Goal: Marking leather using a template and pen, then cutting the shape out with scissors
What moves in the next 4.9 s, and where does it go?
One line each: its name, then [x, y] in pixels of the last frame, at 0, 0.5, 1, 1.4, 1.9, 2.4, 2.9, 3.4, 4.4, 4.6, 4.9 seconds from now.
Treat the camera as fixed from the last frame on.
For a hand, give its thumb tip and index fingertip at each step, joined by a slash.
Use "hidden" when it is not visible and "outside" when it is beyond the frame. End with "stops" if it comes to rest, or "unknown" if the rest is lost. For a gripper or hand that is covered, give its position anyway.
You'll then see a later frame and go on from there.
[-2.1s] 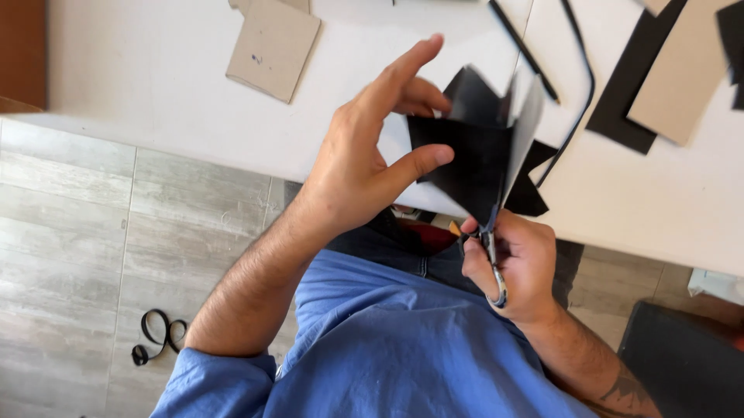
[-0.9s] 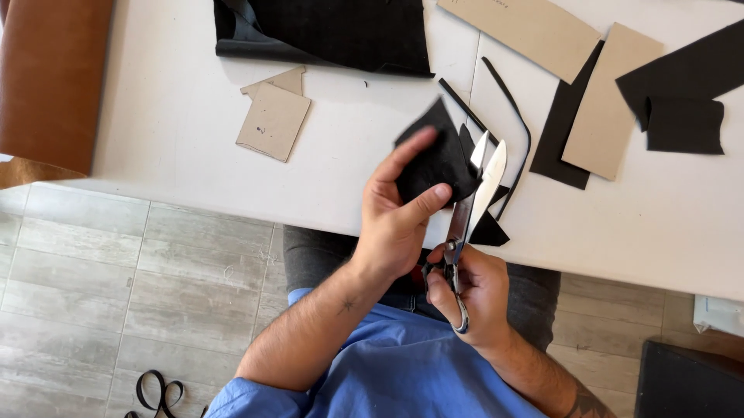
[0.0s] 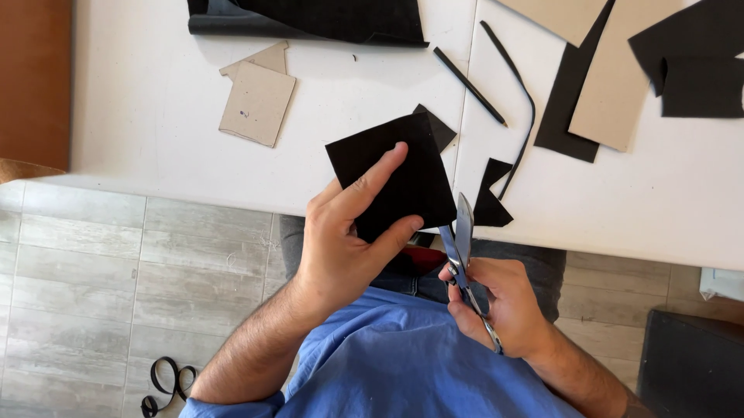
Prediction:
black leather rectangle: [393, 176] [394, 185] [394, 187] [397, 191] [402, 190] [400, 190] [407, 198] [418, 208] [420, 212] stops
large metal scissors: [463, 269] [466, 268] [463, 266] [466, 268] [467, 271] [466, 274] [466, 275] [471, 269] [473, 270] [475, 266] [477, 260]
left hand: [418, 216]/[397, 149] [417, 225]/[402, 160] [416, 228]/[404, 163] [418, 230]/[406, 166] [423, 230]/[411, 167] [424, 231]/[411, 166] [429, 240]/[415, 173] [436, 249]/[425, 183] [438, 254]/[429, 186] stops
right hand: [448, 297]/[443, 282] [453, 294]/[455, 287] [449, 293]/[447, 281] [452, 293]/[449, 282] [456, 297]/[451, 289] [458, 302]/[452, 296] [451, 299]/[445, 291] [454, 294]/[449, 283] [454, 297]/[448, 284] [456, 292]/[449, 277] [457, 287]/[453, 277]

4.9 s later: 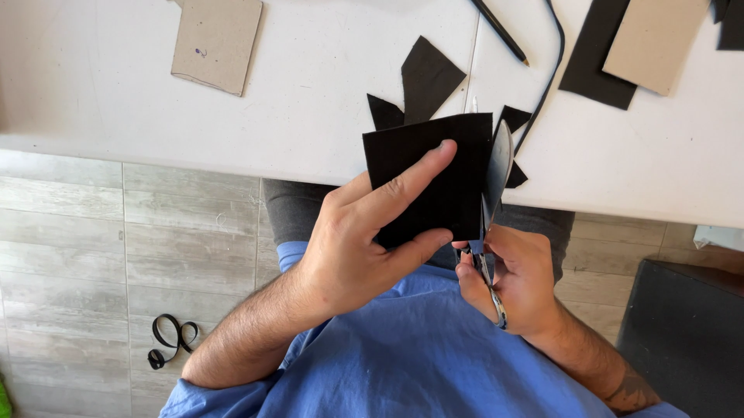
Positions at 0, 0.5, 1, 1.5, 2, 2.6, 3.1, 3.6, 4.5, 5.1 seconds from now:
black leather rectangle: [428, 180] [430, 183] [435, 191] [437, 192] [437, 195] [446, 197] [444, 190] [434, 183] [351, 136] [331, 121]
large metal scissors: [487, 230] [487, 230] [494, 216] [494, 216] [495, 218] [504, 199] [504, 190] [499, 162] [476, 106] [620, 76]
left hand: [445, 227]/[439, 151] [446, 228]/[441, 152] [449, 239]/[448, 161] [450, 240]/[450, 162] [448, 244]/[449, 167] [451, 244]/[458, 169] [452, 238]/[457, 160] [443, 232]/[447, 150] [373, 170]/[355, 103] [357, 144]/[331, 144]
right hand: [463, 260]/[458, 248] [468, 264]/[459, 253] [464, 256]/[469, 262] [464, 254]/[479, 267] [460, 256]/[478, 262] [474, 247]/[489, 256] [471, 242]/[490, 252] [452, 218]/[475, 226] [438, 160]/[439, 153] [544, 112]/[561, 84]

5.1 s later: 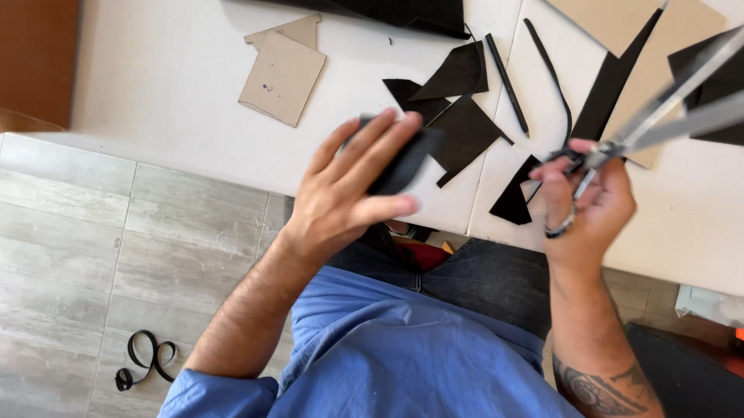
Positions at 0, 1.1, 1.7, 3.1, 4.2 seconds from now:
black leather rectangle: [395, 153] [415, 162] [421, 156] stops
large metal scissors: [616, 147] [738, 180] [738, 176] stops
left hand: [399, 175]/[397, 171] [434, 152]/[447, 134] [430, 152]/[459, 130] [413, 155]/[474, 119] [423, 154]/[466, 120]
right hand: [554, 169]/[569, 148] [681, 177]/[720, 180] [677, 174]/[729, 168] [675, 177]/[716, 177] [674, 176]/[728, 166]

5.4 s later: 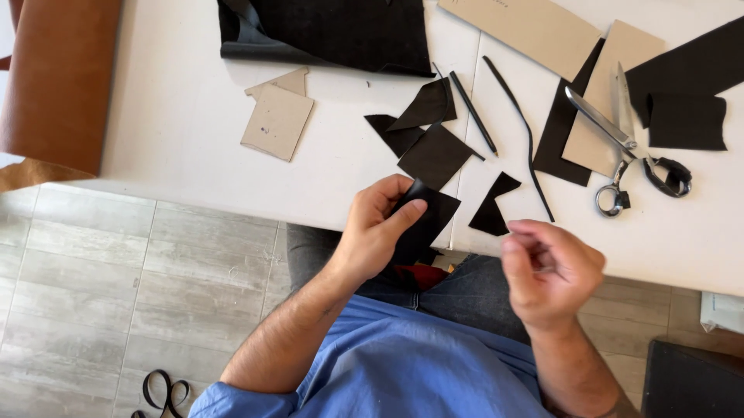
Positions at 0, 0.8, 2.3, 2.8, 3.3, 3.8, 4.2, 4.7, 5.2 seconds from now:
black leather rectangle: [418, 223] [443, 249] [441, 255] [440, 256] [435, 257] [435, 255] [430, 263] [449, 264] [449, 265]
left hand: [420, 201]/[423, 203] [452, 237]/[446, 254] [449, 241]/[421, 261] [449, 244]/[428, 262] [434, 236]/[419, 255] [429, 237]/[431, 248] [440, 239]/[437, 253] [439, 245]/[433, 257] [442, 246]/[433, 259]
right hand: [503, 234]/[510, 225] [471, 222]/[466, 221] [532, 243]/[512, 243] [516, 230]/[495, 237] [504, 228]/[501, 227] [462, 247]/[469, 240] [446, 253]/[452, 234] [448, 250]/[454, 245] [452, 243]/[451, 246]

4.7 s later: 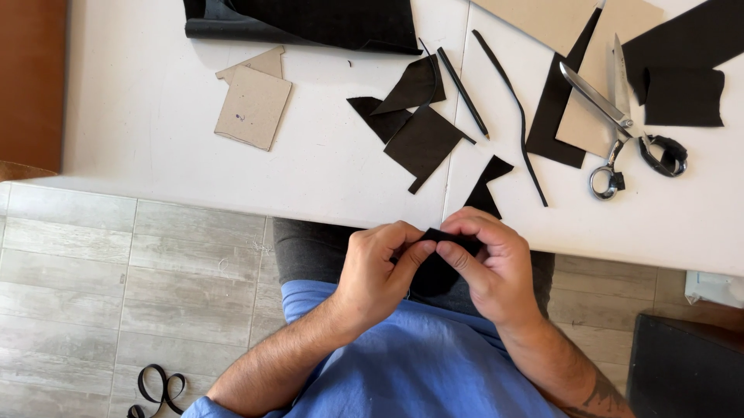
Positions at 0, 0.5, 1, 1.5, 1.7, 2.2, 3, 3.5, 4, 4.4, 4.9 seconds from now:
left hand: [428, 238]/[423, 251] [431, 239]/[422, 253] [433, 239]/[422, 256] [443, 244]/[430, 262] [436, 240]/[425, 258] [430, 239]/[432, 247] [436, 240]/[436, 254] [435, 241]/[436, 254] [442, 247]/[444, 258] stops
right hand: [438, 243]/[443, 237] [441, 236]/[441, 238] [469, 242]/[450, 214] [460, 231]/[451, 258] [490, 223]/[451, 228] [459, 239]/[470, 235] [455, 236]/[453, 254] [460, 242]/[472, 268] [460, 244]/[469, 280] [461, 247]/[469, 285] [456, 246]/[461, 289]

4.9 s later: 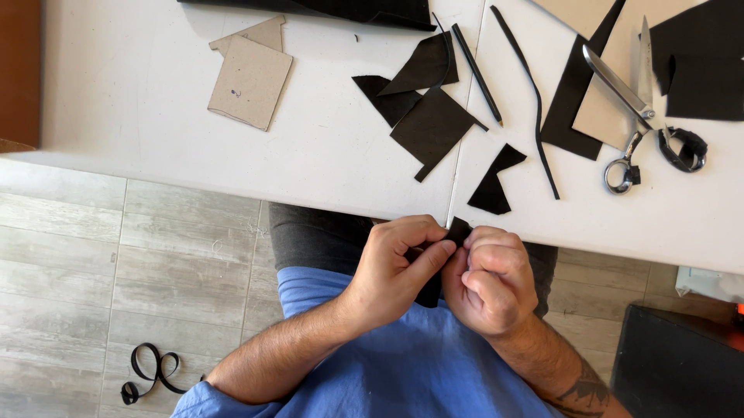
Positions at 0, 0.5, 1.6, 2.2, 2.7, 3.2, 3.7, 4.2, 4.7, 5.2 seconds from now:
black leather rectangle: [439, 261] [439, 262] [438, 257] [435, 256] [433, 257] [434, 266] [432, 260] [438, 261] [430, 254] [346, 171]
left hand: [447, 239]/[447, 251] [445, 240]/[443, 254] [447, 237]/[448, 248] [445, 240]/[446, 249] [444, 242]/[448, 245] [444, 243]/[448, 249] [439, 240]/[438, 256] [450, 243]/[448, 258] [437, 233]/[436, 247] [321, 141]/[315, 125]
right hand: [465, 237]/[469, 283] [466, 245]/[472, 286] [460, 239]/[465, 285] [466, 226]/[461, 222] [463, 227]/[456, 223] [461, 233]/[455, 227] [493, 230]/[488, 228] [466, 229]/[467, 264] [450, 230]/[458, 253] [513, 211]/[514, 215]

